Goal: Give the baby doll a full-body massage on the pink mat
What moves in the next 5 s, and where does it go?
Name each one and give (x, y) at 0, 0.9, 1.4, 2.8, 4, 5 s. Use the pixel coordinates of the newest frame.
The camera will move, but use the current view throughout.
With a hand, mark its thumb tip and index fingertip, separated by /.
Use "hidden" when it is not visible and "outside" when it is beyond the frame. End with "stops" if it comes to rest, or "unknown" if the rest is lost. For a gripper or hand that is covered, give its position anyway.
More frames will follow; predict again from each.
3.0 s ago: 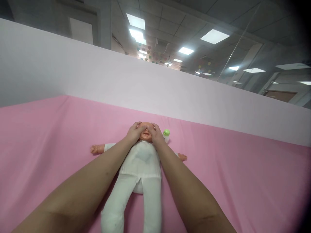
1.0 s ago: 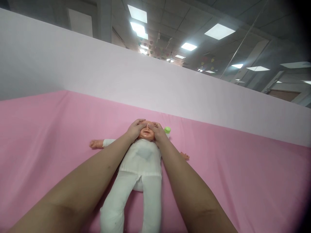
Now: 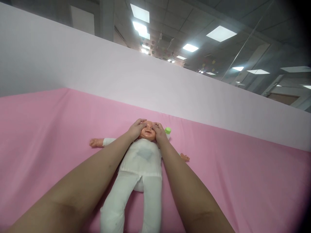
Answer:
right hand: (153, 123)/(153, 124) (153, 126)/(152, 129) (147, 134)/(154, 125) (156, 130)/(151, 131) (148, 134)/(156, 125) (151, 131)/(154, 126)

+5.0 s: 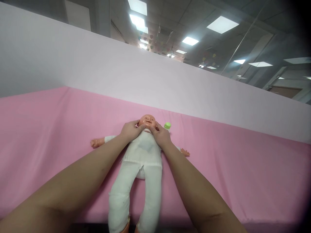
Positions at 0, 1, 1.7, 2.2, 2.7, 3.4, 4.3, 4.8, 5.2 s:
left hand: (145, 125)/(143, 122) (142, 123)/(142, 123) (144, 124)/(141, 122) (141, 120)/(137, 115) unknown
right hand: (151, 126)/(154, 122) (153, 125)/(154, 122) (153, 126)/(156, 121) (157, 126)/(156, 121) (163, 130)/(165, 120) (162, 130)/(163, 120) (119, 153)/(122, 127) (123, 151)/(124, 131) (121, 154)/(126, 128)

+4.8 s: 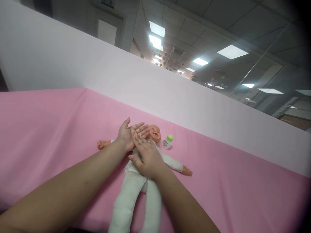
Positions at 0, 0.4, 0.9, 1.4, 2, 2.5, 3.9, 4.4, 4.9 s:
left hand: (131, 118)/(144, 122) (137, 121)/(151, 125) (126, 118)/(140, 121) (141, 123)/(152, 127) (131, 120)/(141, 123) (140, 123)/(152, 128) (135, 119)/(149, 124) (128, 116)/(141, 122) (147, 142)/(143, 145)
right hand: (129, 156)/(133, 137) (127, 160)/(135, 134) (127, 162)/(129, 140) (125, 162)/(135, 134) (128, 165)/(131, 139) (128, 160)/(138, 133) (123, 173)/(134, 136) (127, 164)/(132, 139) (140, 157)/(139, 162)

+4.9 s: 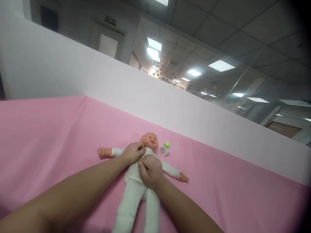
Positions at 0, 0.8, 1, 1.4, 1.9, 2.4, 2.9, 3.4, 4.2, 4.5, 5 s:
baby doll in white outfit: (142, 173) (144, 171) (147, 172) stops
left hand: (146, 149)/(142, 152) (146, 149)/(144, 152) (148, 149)/(145, 152) (152, 166)/(152, 166) (155, 183)/(166, 174) (150, 158)/(157, 156) (148, 152)/(151, 151) (149, 154)/(153, 155) (153, 173)/(161, 161) (148, 154)/(152, 149) (143, 152)/(151, 148)
right hand: (140, 164)/(139, 168) (144, 206)/(137, 176) (152, 174)/(149, 158) (164, 161)/(158, 155) (163, 161)/(157, 158) (159, 164)/(156, 156) (142, 201)/(137, 175) (154, 163)/(150, 153) (162, 158)/(158, 154) (151, 186)/(147, 167) (151, 174)/(148, 160)

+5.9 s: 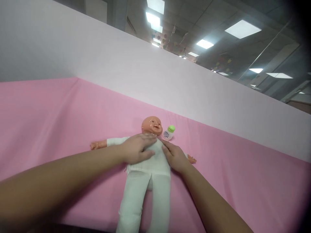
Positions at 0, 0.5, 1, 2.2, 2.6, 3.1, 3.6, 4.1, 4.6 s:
baby doll in white outfit: (150, 162) (148, 163) (149, 156) stops
left hand: (154, 155)/(160, 141) (147, 140)/(152, 133) (148, 137)/(150, 132) (116, 127)/(116, 122) (121, 123)/(121, 120) (120, 120)/(118, 120) stops
right hand: (163, 146)/(158, 139) (147, 203)/(138, 187) (159, 149)/(157, 138) (183, 151)/(184, 144) (187, 141)/(186, 140) (189, 144)/(186, 141) (188, 142)/(188, 144) (188, 146)/(186, 141) (187, 141)/(186, 145)

